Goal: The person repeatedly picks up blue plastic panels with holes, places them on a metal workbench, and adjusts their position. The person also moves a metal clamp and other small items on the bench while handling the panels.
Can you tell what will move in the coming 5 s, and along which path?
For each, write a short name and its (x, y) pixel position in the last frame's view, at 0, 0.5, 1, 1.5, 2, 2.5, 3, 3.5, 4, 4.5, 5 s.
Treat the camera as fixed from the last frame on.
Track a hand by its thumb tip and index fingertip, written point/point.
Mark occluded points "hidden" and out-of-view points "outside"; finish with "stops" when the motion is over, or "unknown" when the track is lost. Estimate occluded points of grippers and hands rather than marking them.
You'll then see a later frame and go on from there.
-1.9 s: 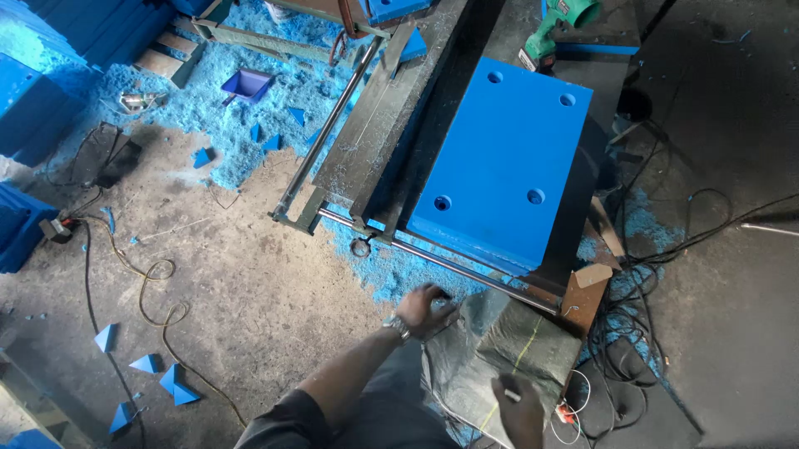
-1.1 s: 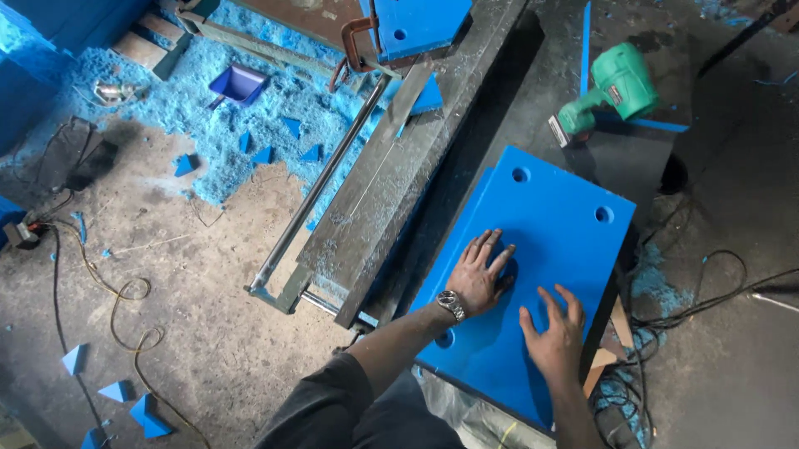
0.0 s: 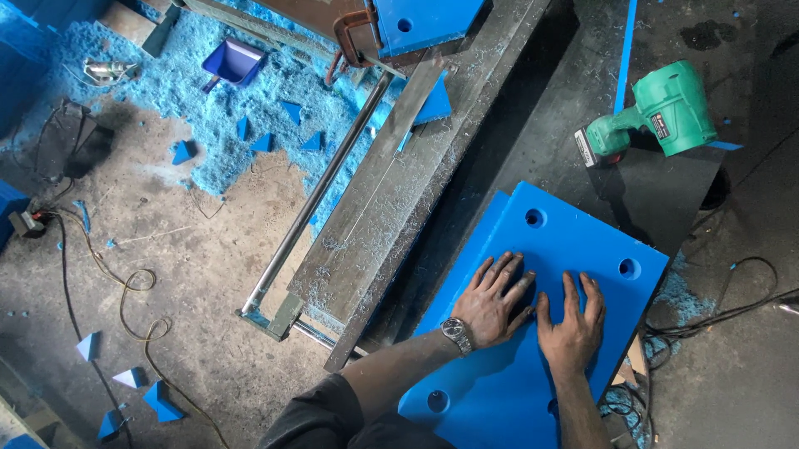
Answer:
blue triangular plastic offcut: (436, 104) (436, 104) (436, 104) (436, 104) (436, 104) (443, 97) (431, 145) (312, 254) (272, 311) (135, 139) (135, 139)
left hand: (529, 312)/(533, 273) (529, 311)/(532, 273) (530, 311)/(532, 273) (528, 266)/(518, 228) (496, 127)/(464, 100) (461, 114)/(451, 113) (427, 167)/(443, 153) (286, 261)/(292, 239) (240, 317)/(261, 329) (231, 275)/(235, 268) (226, 252)/(232, 255)
right hand: (541, 296)/(564, 277) (542, 296)/(565, 276) (543, 296)/(566, 278) (541, 295)/(566, 277) (541, 297)/(564, 278) (544, 296)/(566, 279) (541, 298)/(563, 280) (569, 286)/(584, 271) (557, 260)/(568, 255) (372, 270)/(377, 258) (314, 257)/(323, 253)

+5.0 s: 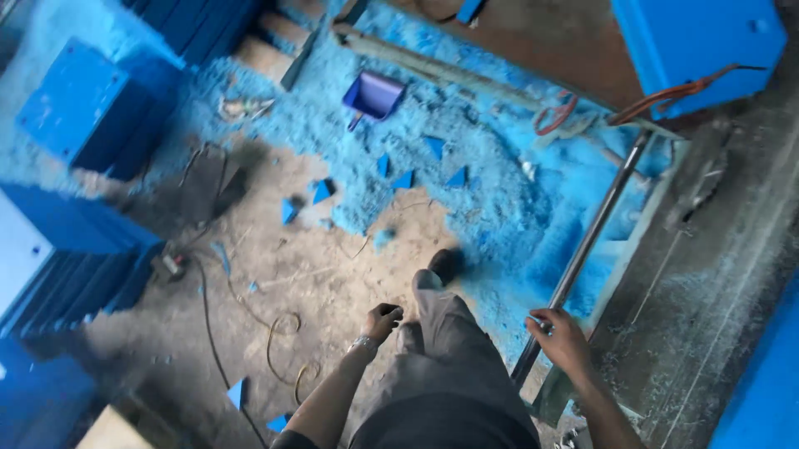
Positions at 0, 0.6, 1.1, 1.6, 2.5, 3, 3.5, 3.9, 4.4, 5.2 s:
blue four-hole panel with a cut corner: (699, 44) (699, 44) (699, 44) (699, 44) (699, 44) (699, 44) (699, 44) (699, 44) (699, 44) (565, 246)
rusty metal sliding workbench top: (562, 44) (562, 44) outside outside (408, 62) (396, 83) (413, 123) (413, 141) (430, 123) (430, 123)
left hand: (399, 309)/(400, 310) (448, 161)/(442, 169) (438, 99)/(439, 112) (427, 132)/(419, 149) (385, 196)/(380, 212) (387, 248)/(378, 243) (405, 280)/(429, 235) (411, 303)/(432, 253) (420, 296)/(435, 255) (494, 194)/(496, 173)
right hand: (528, 324)/(532, 316) (537, 237)/(533, 238) (563, 175)/(560, 184) (556, 221)/(549, 229) (498, 330)/(493, 335) (495, 348)/(490, 351) (477, 369)/(477, 376) (529, 440)/(522, 437) (596, 391)/(593, 393) (546, 363)/(550, 389)

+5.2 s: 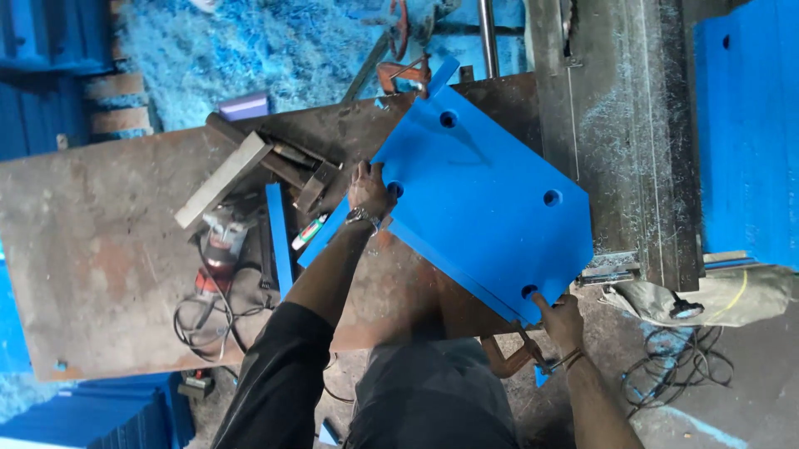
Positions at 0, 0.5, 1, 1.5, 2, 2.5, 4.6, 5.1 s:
blue four-hole panel with a cut corner: (481, 203) (495, 170) (625, 233) outside outside outside hidden hidden
left hand: (394, 187)/(380, 167) (380, 181)/(361, 165) (395, 166)/(389, 181) (477, 312)/(452, 298) outside outside outside outside
right hand: (539, 291)/(557, 301) (545, 278)/(573, 283) (635, 348)/(677, 327) outside outside outside outside (723, 415)/(704, 398)

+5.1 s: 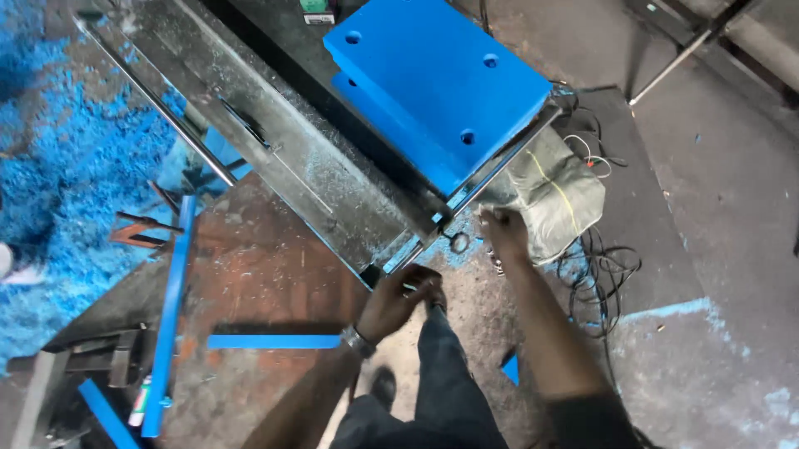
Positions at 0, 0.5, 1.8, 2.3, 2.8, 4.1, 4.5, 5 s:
rectangular blue four-hole panel: (437, 75) (453, 85) (365, 149) (338, 173) (348, 184) (327, 175) (320, 176) (288, 182)
left hand: (437, 282)/(436, 277) (443, 111)/(432, 123) (215, 136)/(228, 164) (215, 175)/(225, 198) (237, 181)/(245, 202) (259, 201)/(241, 193) (253, 195)/(240, 192) (258, 201)/(251, 202)
right hand: (480, 213)/(492, 220) (492, 124)/(513, 127) (384, 84)/(408, 108) (346, 122)/(377, 143) (376, 151)/(397, 174) (372, 154)/(392, 169) (345, 144)/(352, 145) (371, 183)/(386, 181)

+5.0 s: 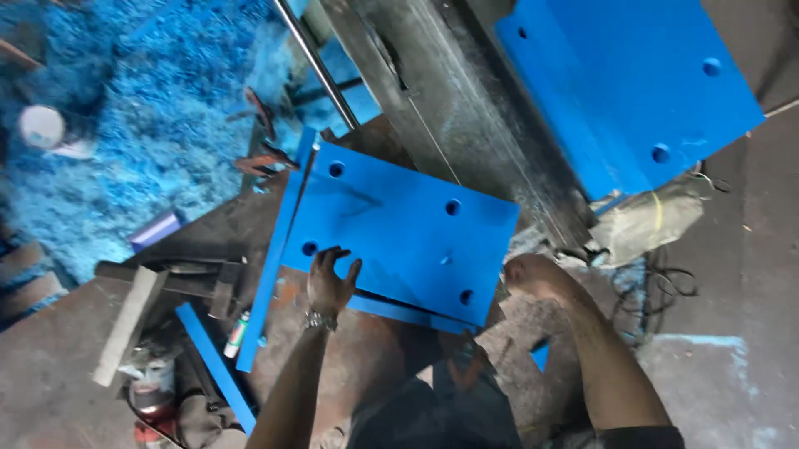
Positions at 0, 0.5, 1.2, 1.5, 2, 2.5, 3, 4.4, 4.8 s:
rectangular blue four-hole panel: (399, 233) (426, 225) (443, 187) (433, 181) (442, 171) (437, 163) (433, 166) (422, 170) (426, 167)
left hand: (362, 261)/(349, 253) (457, 285)/(458, 262) (357, 284)/(353, 277) (337, 249)/(328, 244) (345, 189)/(322, 170) (348, 193)/(323, 178) (339, 196)/(318, 187) (339, 225)/(322, 184) (353, 230)/(334, 182)
right hand: (504, 281)/(520, 285) (535, 292)/(542, 293) (510, 270)/(532, 265) (503, 257)/(526, 259) (509, 251)/(529, 252) (510, 247)/(537, 252) (510, 243)/(535, 247) (515, 240)/(526, 231) (516, 236)/(521, 230)

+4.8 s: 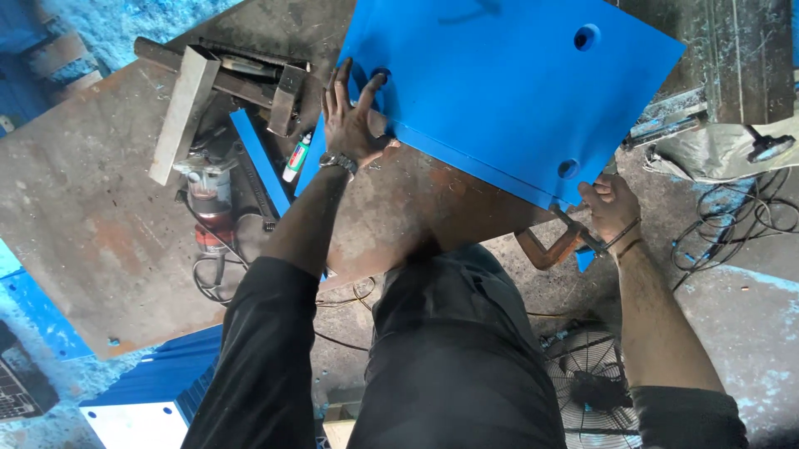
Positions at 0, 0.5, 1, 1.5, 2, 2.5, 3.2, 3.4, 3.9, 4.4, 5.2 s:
rectangular blue four-hole panel: (509, 81) (510, 84) (485, 73) (499, 46) (501, 35) (497, 40) (495, 39) (495, 53) (509, 82) (512, 82) (491, 62)
left hand: (395, 143)/(385, 76) (392, 146)/(385, 78) (380, 158)/(365, 86) (369, 69)/(339, 32) (367, 54)/(340, 10) (379, 82)/(369, 51) (376, 87)/(360, 44) (381, 21)/(355, 15) outside outside (382, 137)/(362, 74)
right hand: (584, 189)/(592, 183) (685, 170)/(686, 166) (516, 208)/(536, 182) (530, 179)/(541, 167) (523, 186)/(545, 158) (517, 187)/(544, 155) (510, 182)/(540, 157) (512, 203)/(534, 183) (516, 208)/(523, 206) (506, 236)/(540, 206) (501, 198)/(530, 185)

